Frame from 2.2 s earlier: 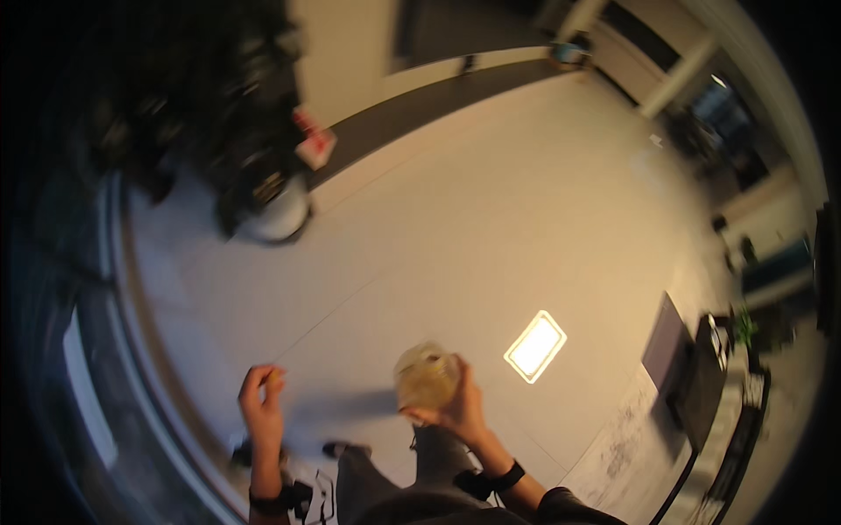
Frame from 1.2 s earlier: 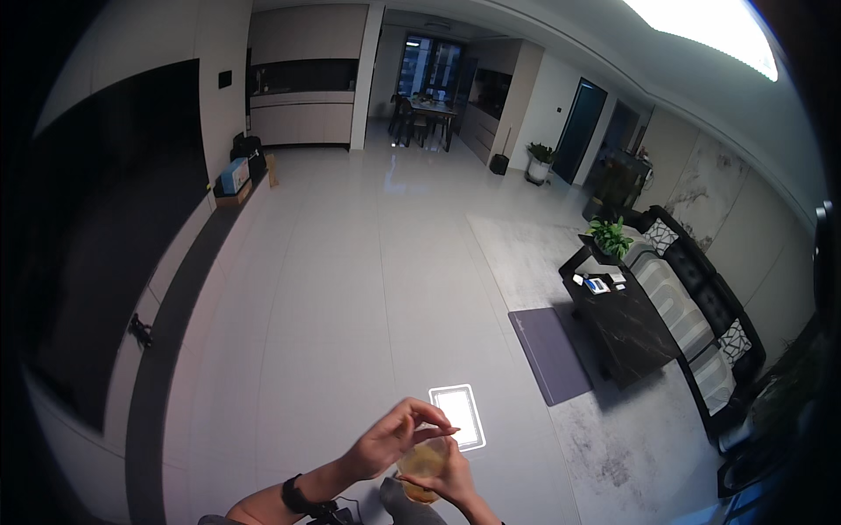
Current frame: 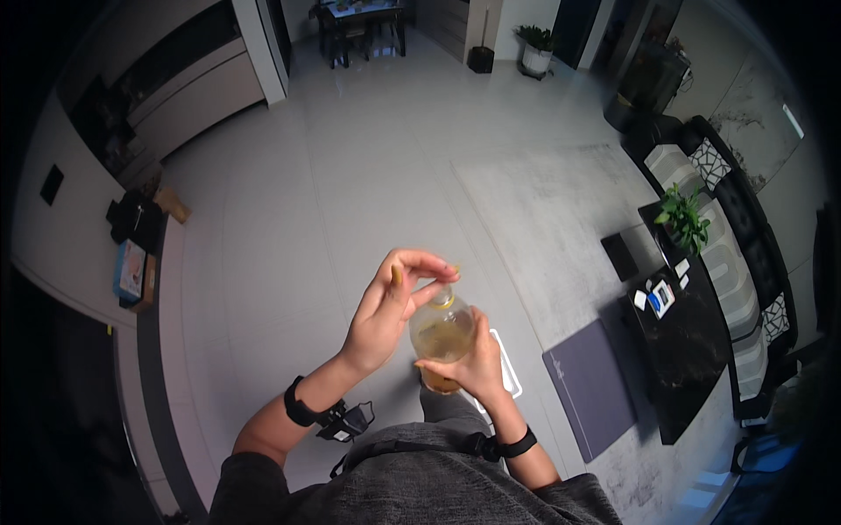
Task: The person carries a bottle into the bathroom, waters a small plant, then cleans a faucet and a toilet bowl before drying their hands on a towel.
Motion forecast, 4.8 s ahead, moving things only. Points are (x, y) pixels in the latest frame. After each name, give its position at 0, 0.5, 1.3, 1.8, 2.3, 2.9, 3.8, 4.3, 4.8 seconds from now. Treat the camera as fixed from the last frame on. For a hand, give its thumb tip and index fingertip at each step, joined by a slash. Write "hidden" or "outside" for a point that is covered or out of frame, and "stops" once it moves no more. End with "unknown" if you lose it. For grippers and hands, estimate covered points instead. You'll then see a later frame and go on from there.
plastic bottle with yellow label: (443, 337) (446, 139) (494, 43) (522, 32) (553, 29) (578, 28) (595, 31) (588, 24) (566, 12)
left hand: (394, 269)/(437, 270) (425, 70)/(438, 82) (494, 33)/(497, 30) (527, 26)/(526, 24) (555, 26)/(555, 25) (582, 22)/(582, 22) (590, 18)/(590, 18) (566, 12)/(567, 13) (544, 5)/(544, 6)
right hand: (418, 365)/(467, 311) (434, 155)/(460, 130) (483, 51)/(503, 51) (514, 38)/(532, 39) (545, 31)/(559, 33) (572, 35)/(585, 36) (592, 31)/(597, 32) (586, 25)/(589, 24) (567, 14)/(567, 12)

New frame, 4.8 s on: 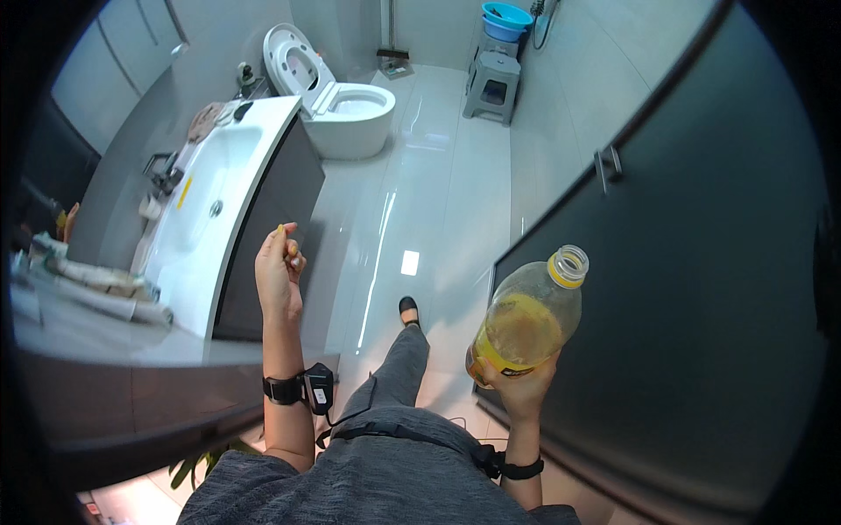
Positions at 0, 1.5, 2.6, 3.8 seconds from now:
plastic bottle with yellow label: (526, 323) outside outside outside
left hand: (284, 224)/(297, 222) outside outside outside
right hand: (483, 359)/(536, 320) outside outside outside

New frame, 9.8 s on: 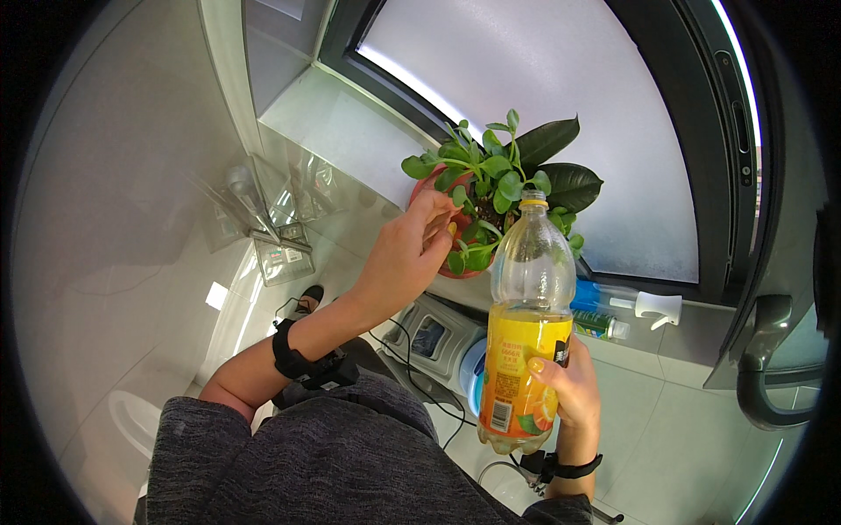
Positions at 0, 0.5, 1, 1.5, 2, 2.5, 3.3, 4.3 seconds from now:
plastic bottle with yellow label: (530, 322) (529, 331) (527, 339) (527, 346) (524, 347) (524, 334) (542, 338) (541, 341)
left hand: (446, 231)/(448, 209) (442, 232)/(450, 207) (439, 235)/(453, 204) (440, 230)/(446, 203) (435, 232)/(447, 203) (431, 237)/(448, 205) (424, 260)/(430, 247) (520, 313)/(529, 307)
right hand: (532, 363)/(529, 324) (530, 372)/(527, 332) (526, 380)/(528, 338) (525, 384)/(528, 343) (520, 387)/(524, 345) (513, 385)/(527, 333) (518, 379)/(546, 336) (519, 378)/(550, 338)

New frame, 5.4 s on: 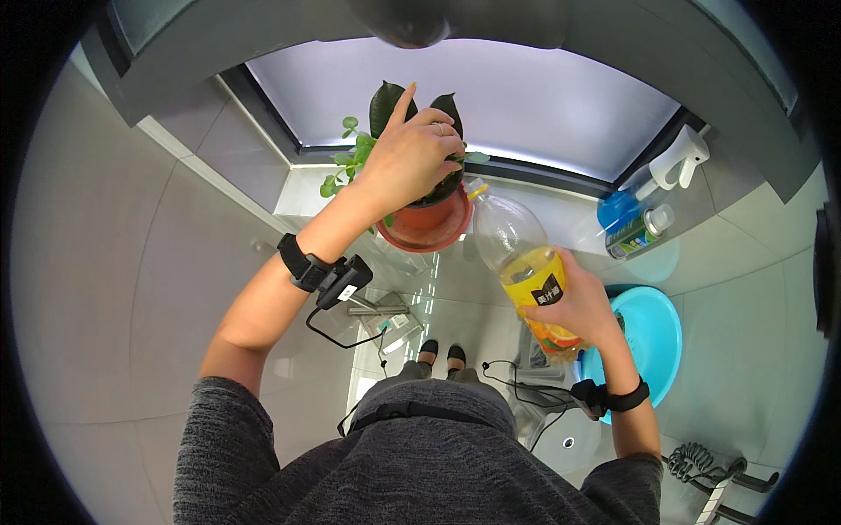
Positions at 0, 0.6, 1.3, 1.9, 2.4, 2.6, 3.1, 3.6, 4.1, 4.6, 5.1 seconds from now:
plastic bottle with yellow label: (531, 273) (538, 251) (546, 241) (547, 240) (549, 238) (550, 239) (532, 251) (537, 266) (523, 286) (521, 295) (528, 299)
right hand: (526, 310)/(550, 252) (538, 287)/(559, 227) (549, 277)/(570, 221) (551, 275)/(572, 217) (552, 273)/(574, 216) (552, 274)/(576, 218) (532, 287)/(551, 228) (534, 307)/(555, 252) (518, 321)/(540, 268) (516, 327)/(540, 276) (524, 327)/(548, 284)

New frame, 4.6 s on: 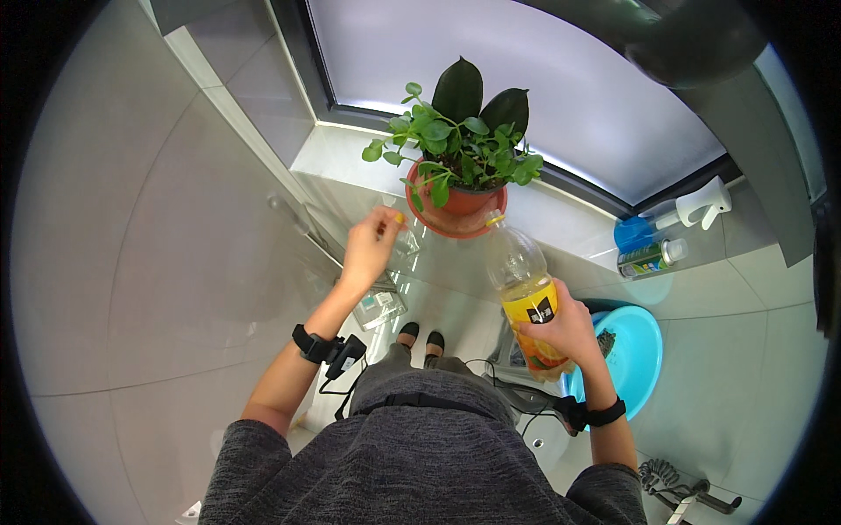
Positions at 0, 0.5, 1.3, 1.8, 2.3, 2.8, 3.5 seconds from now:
plastic bottle with yellow label: (528, 297) (535, 302) (539, 302) (541, 299) (547, 292) (539, 287) (568, 276)
left hand: (397, 218)/(399, 219) (445, 238)/(453, 249) (450, 247)/(460, 241) (452, 249)/(462, 240) (452, 249)/(462, 241) (450, 247)/(459, 241) (493, 248)/(488, 268)
right hand: (518, 328)/(549, 282) (527, 330)/(556, 291) (536, 329)/(560, 289) (536, 327)/(561, 289) (542, 321)/(570, 279) (535, 318)/(557, 272) (542, 322)/(580, 272)

